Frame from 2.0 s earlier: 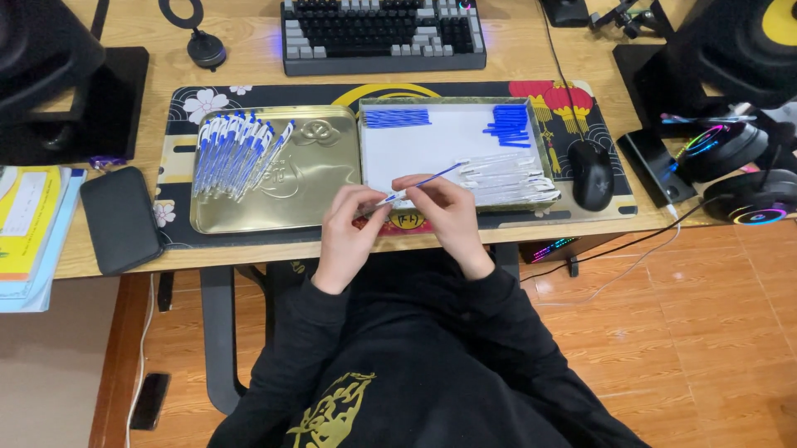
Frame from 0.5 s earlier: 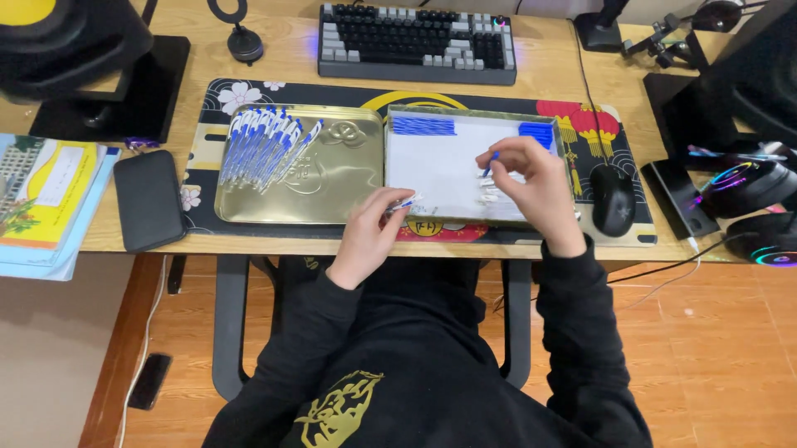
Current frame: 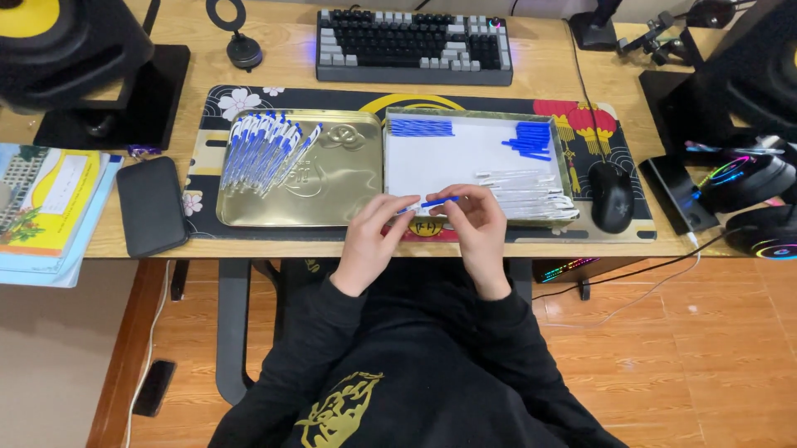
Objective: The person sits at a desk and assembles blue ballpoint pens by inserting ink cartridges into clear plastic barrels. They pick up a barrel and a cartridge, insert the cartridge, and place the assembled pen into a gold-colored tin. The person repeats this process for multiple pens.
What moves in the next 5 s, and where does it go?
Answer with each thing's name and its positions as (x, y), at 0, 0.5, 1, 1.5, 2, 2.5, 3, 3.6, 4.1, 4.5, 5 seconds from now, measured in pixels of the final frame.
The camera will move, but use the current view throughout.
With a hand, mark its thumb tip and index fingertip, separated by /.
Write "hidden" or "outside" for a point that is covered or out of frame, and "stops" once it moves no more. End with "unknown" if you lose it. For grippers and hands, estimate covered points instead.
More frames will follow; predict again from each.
clear pen barrel with white clip: (406, 209) (407, 210) (402, 214) (395, 211) (396, 208) (401, 212) (419, 187) (427, 170) (346, 125) (314, 126) hidden
blue pen plunger: (440, 202) (437, 200) (433, 202) (423, 202) (421, 200) (415, 203) hidden hidden hidden hidden hidden
left hand: (410, 214)/(421, 198) (411, 215)/(422, 199) (414, 215)/(420, 202) (408, 211)/(411, 202) (406, 208)/(410, 199) (411, 211)/(414, 198) (416, 189)/(420, 174) (423, 182)/(426, 165) (352, 131)/(352, 124) (323, 131)/(312, 113) (329, 123)/(328, 104)
right hand: (446, 202)/(450, 194) (446, 200)/(449, 189) (442, 201)/(445, 189) (434, 201)/(437, 191) (430, 202)/(431, 193) (419, 203)/(419, 198) (429, 192)/(425, 165) (447, 187)/(441, 154) (496, 171)/(481, 167) (528, 166)/(525, 162) (506, 137)/(506, 130)

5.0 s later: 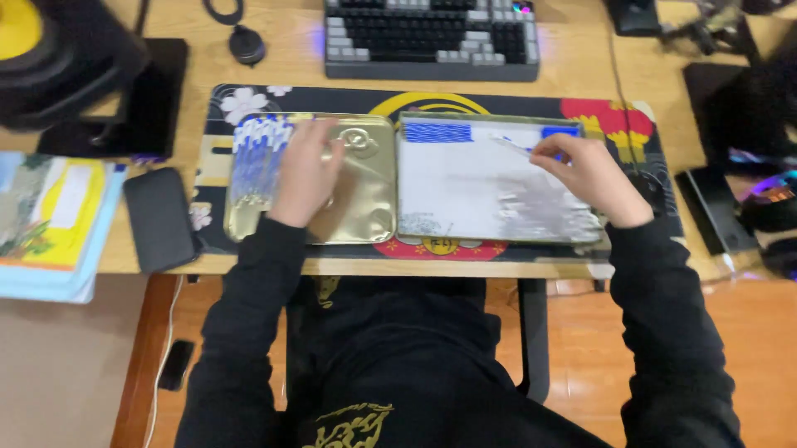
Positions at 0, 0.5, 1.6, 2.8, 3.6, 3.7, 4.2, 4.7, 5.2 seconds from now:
clear pen barrel with white clip: (523, 149) (361, 166) (415, 208) (368, 193) (346, 195) (357, 191) (404, 213) (424, 213) (420, 191)
thin blue ink cartridge: hidden hidden hidden hidden (447, 115) (457, 110) (473, 185) (480, 183) (482, 167)
left hand: (339, 143)/(339, 121) (376, 169)/(373, 171) (416, 218)/(420, 200) (378, 202)/(377, 185) (357, 194)/(354, 182) (366, 197)/(360, 172) (417, 217)/(426, 197) (445, 214)/(447, 204) (439, 192)/(442, 184)
right hand: (532, 161)/(532, 151) (459, 194)/(451, 186) (451, 216)/(446, 203) (518, 148)/(516, 146) (466, 140)/(458, 121) (471, 150)/(459, 122) (473, 186)/(468, 176) (487, 183)/(488, 169) (489, 165)/(489, 160)

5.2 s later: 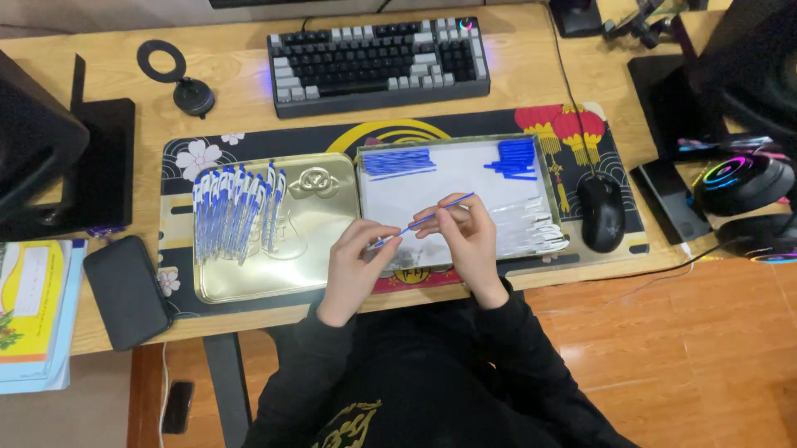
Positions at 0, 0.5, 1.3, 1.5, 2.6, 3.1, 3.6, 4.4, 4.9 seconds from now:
clear pen barrel with white clip: (380, 241) (387, 240) (388, 246) (384, 255) (391, 288) (392, 283) (401, 292) (401, 264) (401, 252)
thin blue ink cartridge: (436, 213) (442, 215) (416, 234) hidden hidden hidden hidden hidden hidden
blue pen plunger: hidden hidden hidden (507, 170) (413, 279) (422, 266) (430, 270) (423, 255) (414, 249)
left hand: (399, 239)/(400, 232) (403, 238)/(406, 231) (409, 246)/(409, 235) (402, 252)/(402, 240) (404, 289)/(406, 276) (407, 284)/(407, 273) (418, 290)/(417, 284) (402, 266)/(404, 259) (402, 260)/(404, 248)
right hand: (441, 211)/(442, 204) (444, 214)/(446, 209) (444, 232)/(434, 213) (514, 180)/(512, 175) (423, 282)/(412, 278) (423, 265)/(421, 257) (426, 268)/(426, 266) (433, 256)/(429, 242) (417, 255)/(415, 246)

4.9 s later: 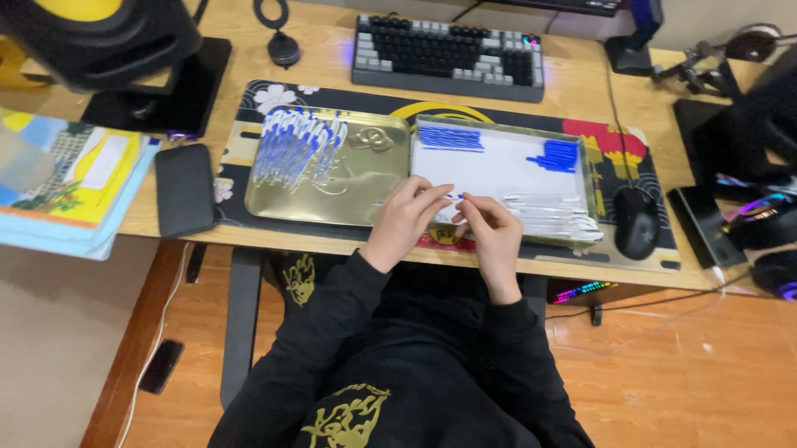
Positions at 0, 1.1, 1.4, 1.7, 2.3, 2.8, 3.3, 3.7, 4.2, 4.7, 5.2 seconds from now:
clear pen barrel with white clip: (448, 197) (429, 175) (328, 133) hidden hidden hidden hidden hidden hidden hidden hidden
clear pen barrel with white clip: hidden hidden hidden hidden (532, 195) (440, 174) (372, 192) (390, 202) (378, 177) (407, 181) (418, 186)
left hand: (448, 202)/(453, 190) (423, 179)/(424, 169) (329, 137)/(322, 127) (361, 148)/(354, 135) (422, 180)/(425, 178) (449, 182)/(452, 169) (373, 179)/(376, 190) (387, 184)/(388, 197) (386, 177)/(390, 170) (419, 186)/(415, 172) (425, 193)/(422, 179)
right hand: (462, 204)/(461, 195) (483, 210)/(482, 177) (503, 201)/(492, 183) (524, 185)/(520, 181) (537, 198)/(536, 193) (457, 182)/(450, 172) (413, 204)/(413, 195) (418, 197)/(417, 192) (433, 180)/(435, 182) (456, 175)/(451, 169) (474, 169)/(473, 162)

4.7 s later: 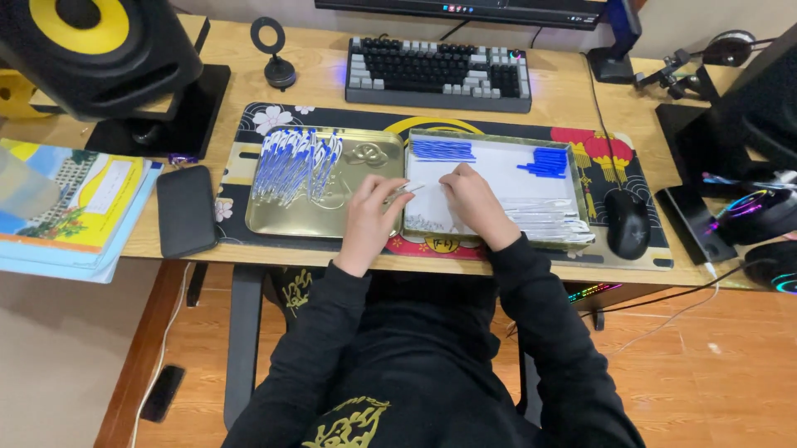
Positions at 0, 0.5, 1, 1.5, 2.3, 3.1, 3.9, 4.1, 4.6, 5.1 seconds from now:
clear pen barrel with white clip: (401, 192) (412, 197) (420, 198) (416, 197) (404, 194) (411, 191) stops
thin blue ink cartridge: hidden hidden hidden hidden hidden (462, 168) (469, 165) (430, 186) hidden hidden
left hand: (412, 196)/(408, 183) (419, 203)/(415, 190) (425, 206)/(424, 193) (422, 203)/(420, 189) (411, 200)/(408, 188) (417, 199)/(419, 184) (420, 200)/(425, 186) (417, 199)/(421, 185) (415, 201)/(420, 188) (423, 196)/(421, 185)
right hand: (449, 185)/(443, 179) (465, 178)/(463, 172) (443, 187)/(445, 181) (438, 191)/(439, 185) (442, 152)/(442, 156) (465, 171)/(459, 163) (456, 171)/(456, 165) (436, 194)/(434, 180) (523, 169)/(525, 170) (510, 143)/(509, 138)

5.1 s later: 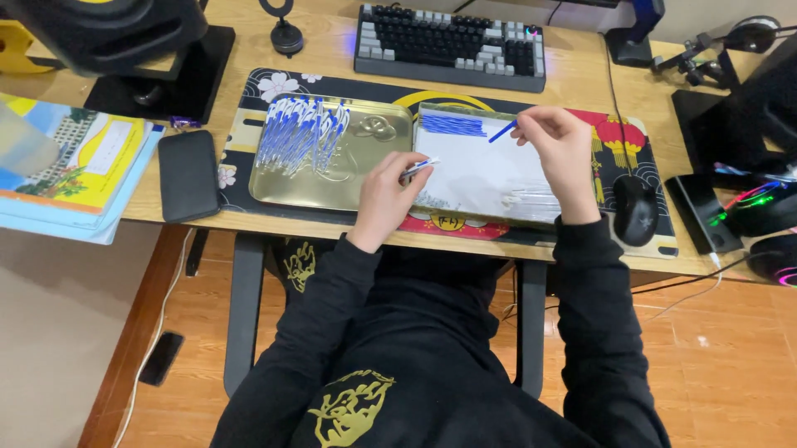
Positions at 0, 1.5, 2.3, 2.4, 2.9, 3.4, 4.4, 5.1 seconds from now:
clear pen barrel with white clip: (417, 168) (427, 173) (383, 175) (386, 178) (379, 184) (393, 194) (391, 185) (389, 188)
blue pen plunger: (503, 131) (453, 164) hidden hidden hidden hidden hidden hidden
black computer mouse: (635, 209) (635, 209) (629, 193) (630, 194) (626, 194) (623, 191) stops
left hand: (430, 172)/(429, 160) (435, 178)/(436, 166) (379, 161)/(368, 143) (380, 163)/(363, 142) (385, 170)/(361, 139) (385, 170)/(355, 132) (376, 164)/(333, 128) (370, 162)/(338, 130)
right hand: (522, 121)/(522, 115) (455, 167)/(453, 158) (620, 189)/(643, 188) (620, 189)/(647, 178) (618, 185)/(643, 171) stops

